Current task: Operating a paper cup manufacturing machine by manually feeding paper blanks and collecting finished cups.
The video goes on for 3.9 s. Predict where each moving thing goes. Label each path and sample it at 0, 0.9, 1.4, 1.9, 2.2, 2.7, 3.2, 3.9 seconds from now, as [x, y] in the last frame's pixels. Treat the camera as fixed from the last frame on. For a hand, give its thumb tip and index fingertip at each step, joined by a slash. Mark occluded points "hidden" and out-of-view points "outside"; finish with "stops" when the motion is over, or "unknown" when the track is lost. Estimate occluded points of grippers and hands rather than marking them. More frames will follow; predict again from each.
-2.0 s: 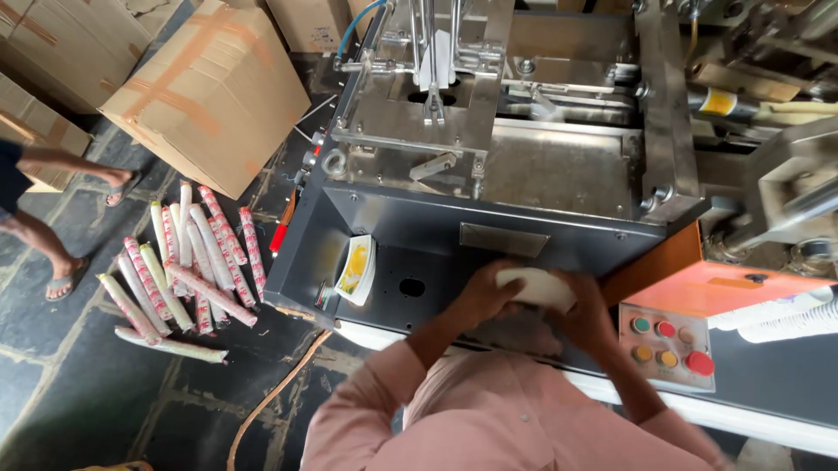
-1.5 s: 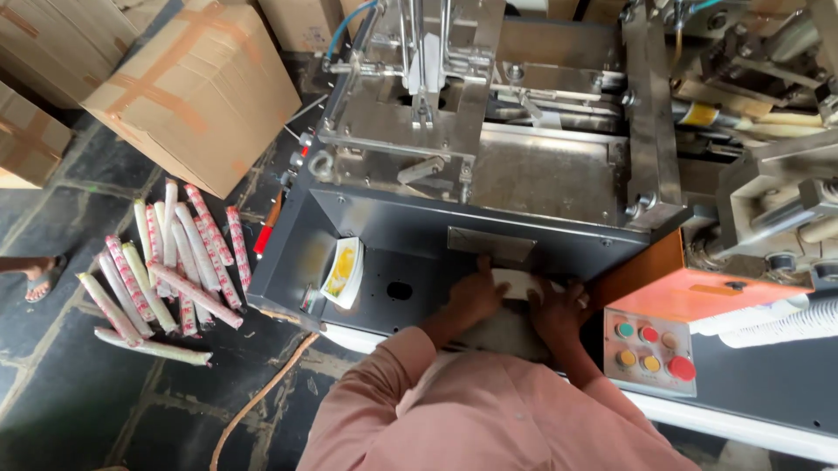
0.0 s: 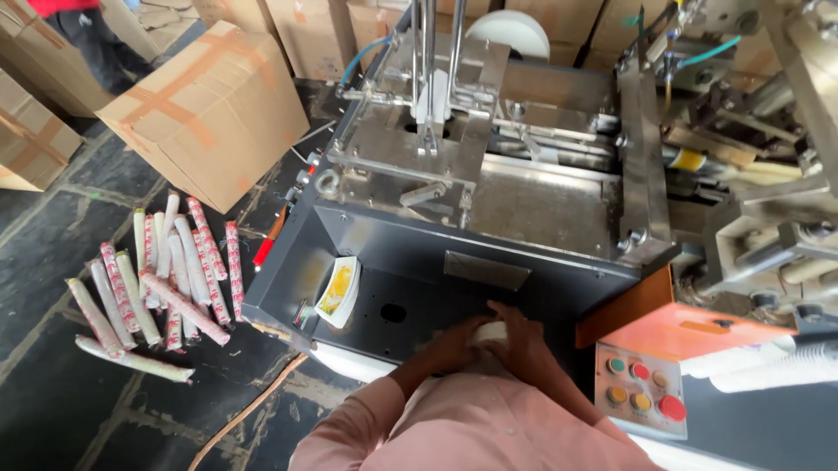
stack of white paper cup blanks: [491, 334] [491, 340] [506, 80] [451, 84] [433, 85] [436, 94] [451, 94] [451, 94]
left hand: [483, 350]/[492, 319] [472, 352]/[483, 314] [446, 142]/[437, 76] unknown
right hand: [488, 346]/[494, 305] [494, 356]/[503, 318] [511, 351]/[521, 326] [521, 345]/[532, 326] [522, 343]/[531, 324] [520, 345]/[527, 329] [523, 346]/[528, 332] [529, 358]/[528, 349]

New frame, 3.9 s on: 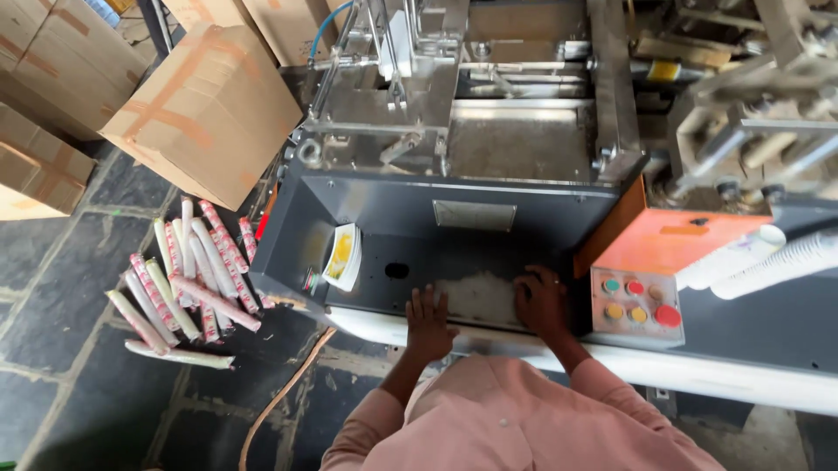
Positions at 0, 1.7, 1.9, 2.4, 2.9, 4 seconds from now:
clear plastic sleeve with red print: hidden hidden hidden outside outside [687, 421]
right hand: [520, 290]/[518, 283] outside outside outside outside outside

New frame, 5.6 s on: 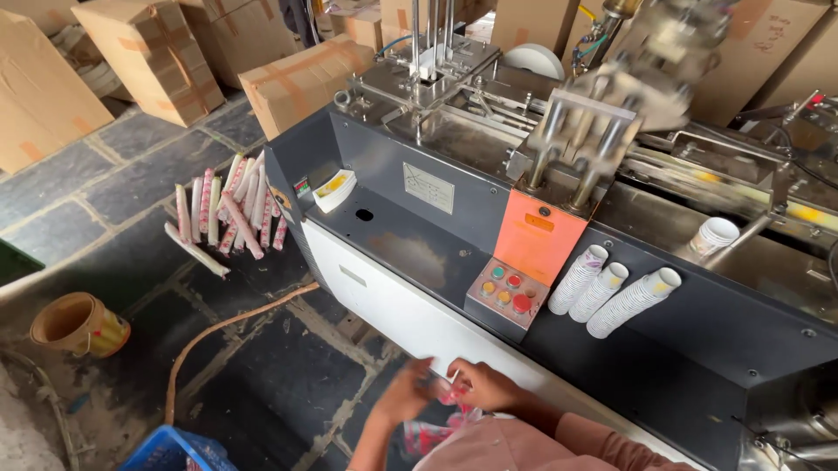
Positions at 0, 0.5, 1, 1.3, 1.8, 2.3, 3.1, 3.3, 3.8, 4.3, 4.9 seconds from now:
clear plastic sleeve with red print: [443, 412] [473, 392] [478, 378] [481, 365] [496, 409] [528, 361] [508, 322] [497, 344] [521, 358] [489, 355] [491, 366]
tall stack of white paper cups: [632, 301] [632, 301] [632, 301] [632, 301] [632, 301] [632, 301] [572, 339] [571, 349] [548, 335] hidden hidden
short stack of white paper cups: [598, 292] [598, 292] [598, 292] [598, 292] [598, 292] [598, 292] [598, 292] [598, 292] [598, 292] [605, 308] [557, 352]
left hand: [437, 380]/[425, 359] [470, 373]/[469, 377] [481, 388]/[472, 383] [474, 364]/[473, 365] [536, 391]/[538, 380] [533, 376]/[539, 345] [509, 340]/[517, 295] [504, 365]/[508, 333] [545, 366]/[536, 336] [515, 353]/[500, 323] [527, 385]/[535, 336]
right hand: [452, 392]/[451, 373] [479, 390]/[480, 357] [494, 392]/[498, 385] [487, 385]/[483, 386] [502, 422]/[508, 418] [585, 325]/[639, 313] [582, 387]/[581, 347] [595, 388]/[579, 352] [550, 324]/[584, 300] [578, 327]/[617, 310] [586, 361]/[553, 340]

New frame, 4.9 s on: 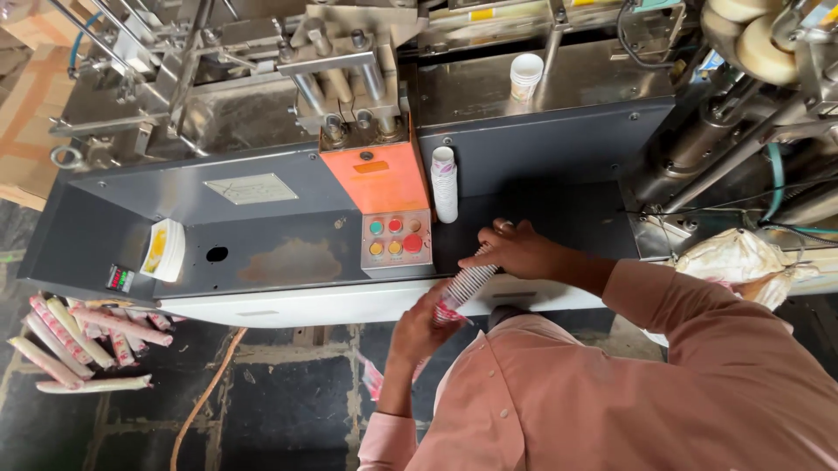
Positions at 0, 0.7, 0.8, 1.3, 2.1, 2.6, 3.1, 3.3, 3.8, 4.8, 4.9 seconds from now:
clear plastic sleeve with red print: [426, 334] [424, 322] [434, 302] [435, 322] [428, 294] [436, 300] [420, 303] [417, 302] [431, 312] [417, 323] [419, 323]
stack of white paper cups with purple print: [445, 184] [445, 184] [445, 184] [445, 184] [445, 184] [445, 184] [445, 171] [453, 186] [470, 274] [405, 324] [408, 325]
left hand: [464, 324]/[444, 279] [412, 291]/[412, 279] [428, 296]/[429, 282] [441, 308]/[442, 302] [461, 306]/[448, 290] [460, 296]/[446, 287] [439, 301]/[417, 287] [432, 303]/[411, 287] [446, 318]/[422, 284] [439, 319]/[410, 295] [439, 318]/[412, 296]
right hand: [499, 263]/[462, 266] [440, 332]/[430, 310] [437, 331]/[429, 314] [417, 312]/[413, 304] [448, 322]/[444, 309] [443, 289]/[442, 273] [440, 205]/[461, 166] [454, 219]/[469, 181] [507, 266]/[472, 254] [442, 357]/[416, 320] [443, 351]/[416, 320]

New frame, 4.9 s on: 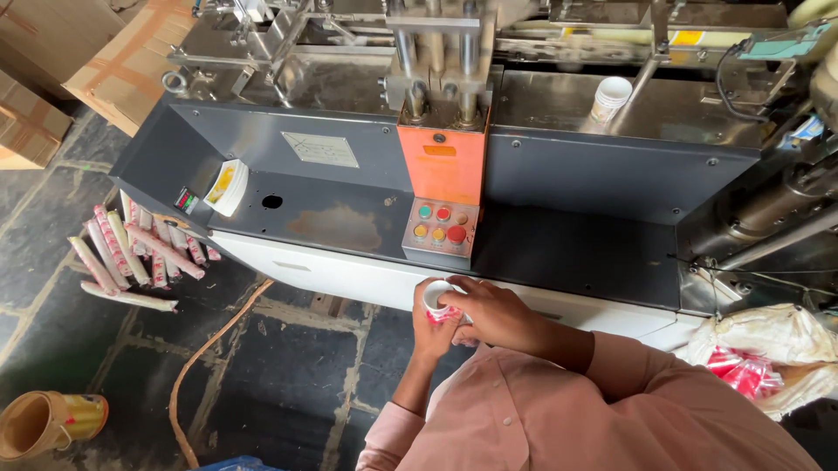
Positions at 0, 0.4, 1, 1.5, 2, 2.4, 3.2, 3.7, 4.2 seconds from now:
clear plastic sleeve with red print: [443, 307] [443, 315] [435, 299] [454, 308] [463, 283] [470, 272] [471, 317] [462, 321] [465, 346]
left hand: [462, 309]/[441, 282] [450, 300]/[443, 280] [434, 283]/[436, 270] [437, 295]/[432, 286] [459, 280]/[455, 279] [468, 294]/[446, 256] [471, 320]/[471, 298] [438, 325]/[440, 322] [438, 332]/[443, 341]
right hand: [459, 339]/[442, 303] [450, 322]/[438, 298] [447, 319]/[441, 307] [466, 290]/[459, 287] [477, 285]/[475, 278] [477, 287]/[481, 269] [484, 320]/[474, 310] [476, 341]/[475, 329] [481, 344]/[474, 350]

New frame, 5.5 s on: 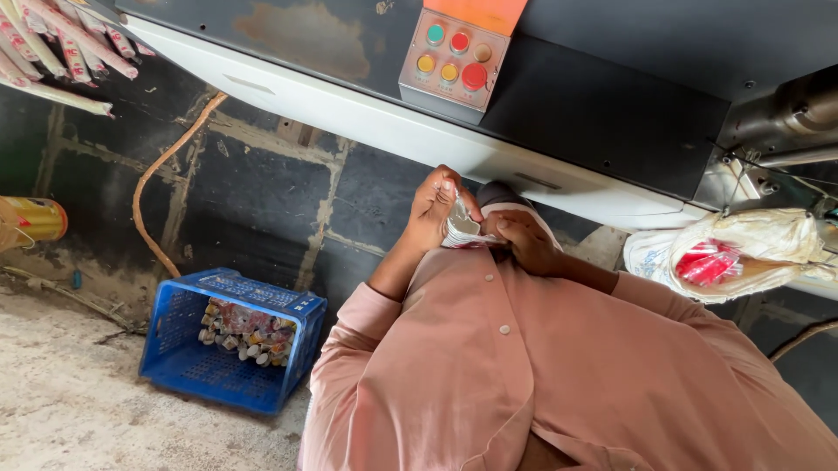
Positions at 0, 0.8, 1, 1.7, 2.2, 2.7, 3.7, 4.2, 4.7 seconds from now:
clear plastic sleeve with red print: [465, 225] [476, 214] [468, 219] [438, 195] [437, 210] [416, 197] [425, 220] [428, 218] [423, 200]
left hand: [448, 182]/[458, 196] [464, 198]/[470, 196] [479, 210]/[474, 210] [438, 184]/[425, 187] [404, 226]/[409, 223] [445, 189]/[455, 192] [420, 207]/[419, 219] [416, 218]/[412, 219] [421, 208]/[412, 208]
right hand: [499, 223]/[495, 242] [478, 232]/[490, 179] [458, 231]/[457, 209] [465, 197]/[454, 182] [470, 199]/[458, 195] [465, 224]/[455, 222] [438, 212]/[426, 203] [427, 219]/[429, 205] [434, 206]/[429, 200]

